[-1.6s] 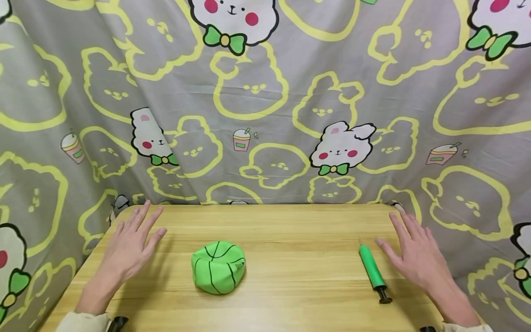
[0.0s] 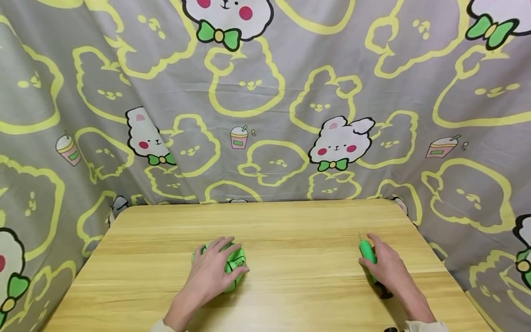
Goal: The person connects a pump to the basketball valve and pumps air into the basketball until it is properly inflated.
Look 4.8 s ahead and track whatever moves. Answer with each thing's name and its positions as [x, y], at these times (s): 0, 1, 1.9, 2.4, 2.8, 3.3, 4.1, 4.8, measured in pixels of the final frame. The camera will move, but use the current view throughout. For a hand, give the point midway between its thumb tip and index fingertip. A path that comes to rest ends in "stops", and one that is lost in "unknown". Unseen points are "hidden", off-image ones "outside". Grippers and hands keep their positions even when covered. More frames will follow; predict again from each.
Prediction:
small green basketball: [219, 267] [215, 264] [217, 264] [215, 262] [215, 262] [232, 263] [243, 263] [246, 264]
green hand pump with black plunger: [373, 266] [365, 256] [345, 247] [339, 248] [324, 249] [312, 249] [301, 252] [298, 249]
left hand: [244, 259] [236, 251] [244, 256] [236, 249] [234, 248] [248, 247] [253, 250] [259, 251]
right hand: [366, 249] [357, 242] [335, 238] [327, 241] [313, 244] [302, 249] [293, 254] [287, 252]

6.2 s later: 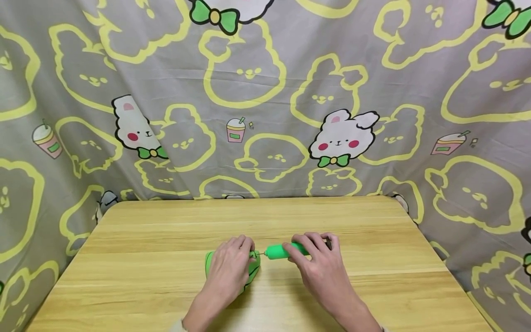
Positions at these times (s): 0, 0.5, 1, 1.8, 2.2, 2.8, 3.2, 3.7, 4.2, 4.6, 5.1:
small green basketball: [233, 268] [233, 269] [231, 270] [233, 270] [233, 271] [232, 271] [222, 263] [214, 262] [211, 265] stops
green hand pump with black plunger: [293, 250] [292, 250] [294, 253] [288, 254] [283, 255] [280, 255] [274, 252] [266, 256] [264, 256] stops
left hand: [254, 258] [255, 259] [253, 259] [255, 261] [253, 261] [253, 261] [245, 255] [241, 255] [265, 258] [273, 255] [280, 257]
right hand: [285, 255] [282, 256] [295, 256] [286, 258] [281, 259] [278, 258] [274, 256] [270, 259] [273, 258] [284, 261] [287, 262]

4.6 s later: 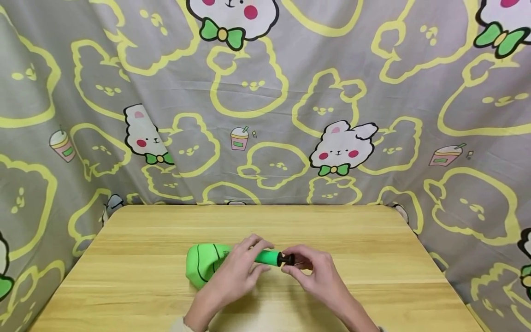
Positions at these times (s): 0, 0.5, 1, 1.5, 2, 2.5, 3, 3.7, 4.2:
small green basketball: [211, 267] [210, 268] [208, 268] [204, 268] [204, 267] [200, 270] [202, 270] stops
right hand: [283, 265] [285, 266] [295, 269] [315, 266] [321, 263] [307, 262] [293, 264] [286, 265] [291, 265]

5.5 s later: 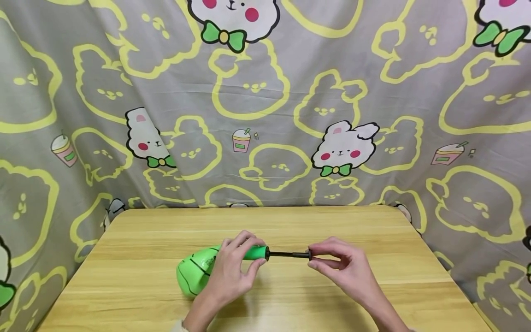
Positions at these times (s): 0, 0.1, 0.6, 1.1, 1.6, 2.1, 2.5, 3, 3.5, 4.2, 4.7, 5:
right hand: [312, 260] [309, 260] [293, 265] [283, 263] [286, 264] [311, 265] [317, 259] [311, 259] [295, 265] [285, 261] [300, 258] [312, 255]

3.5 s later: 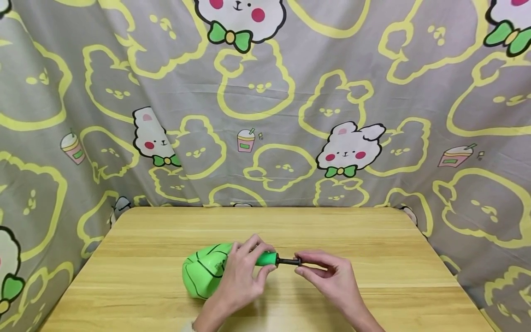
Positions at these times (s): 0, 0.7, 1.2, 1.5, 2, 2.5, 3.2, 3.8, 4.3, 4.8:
green hand pump with black plunger: [262, 259] [260, 257] [258, 253] [255, 250] [257, 249] [258, 253] [262, 259] [262, 255] [259, 251] [258, 249]
left hand: [276, 263] [275, 260] [270, 257] [265, 253] [266, 253] [271, 256] [277, 262] [275, 259] [270, 254] [267, 252]
right hand: [299, 265] [289, 261] [304, 259] [316, 256] [319, 254] [305, 255] [288, 262] [294, 261] [310, 257] [321, 255]

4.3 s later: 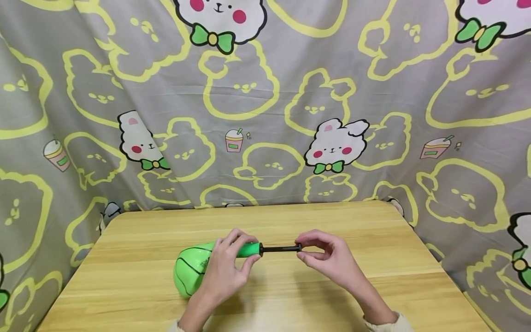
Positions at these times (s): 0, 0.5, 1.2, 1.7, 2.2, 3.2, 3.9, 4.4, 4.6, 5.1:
left hand: [260, 252] [257, 250] [263, 255] [268, 259] [265, 258] [260, 251] [264, 256] [268, 260] [268, 259] [266, 256]
right hand: [299, 252] [309, 249] [293, 253] [280, 260] [283, 258] [312, 251] [290, 255] [279, 260] [279, 260] [290, 258]

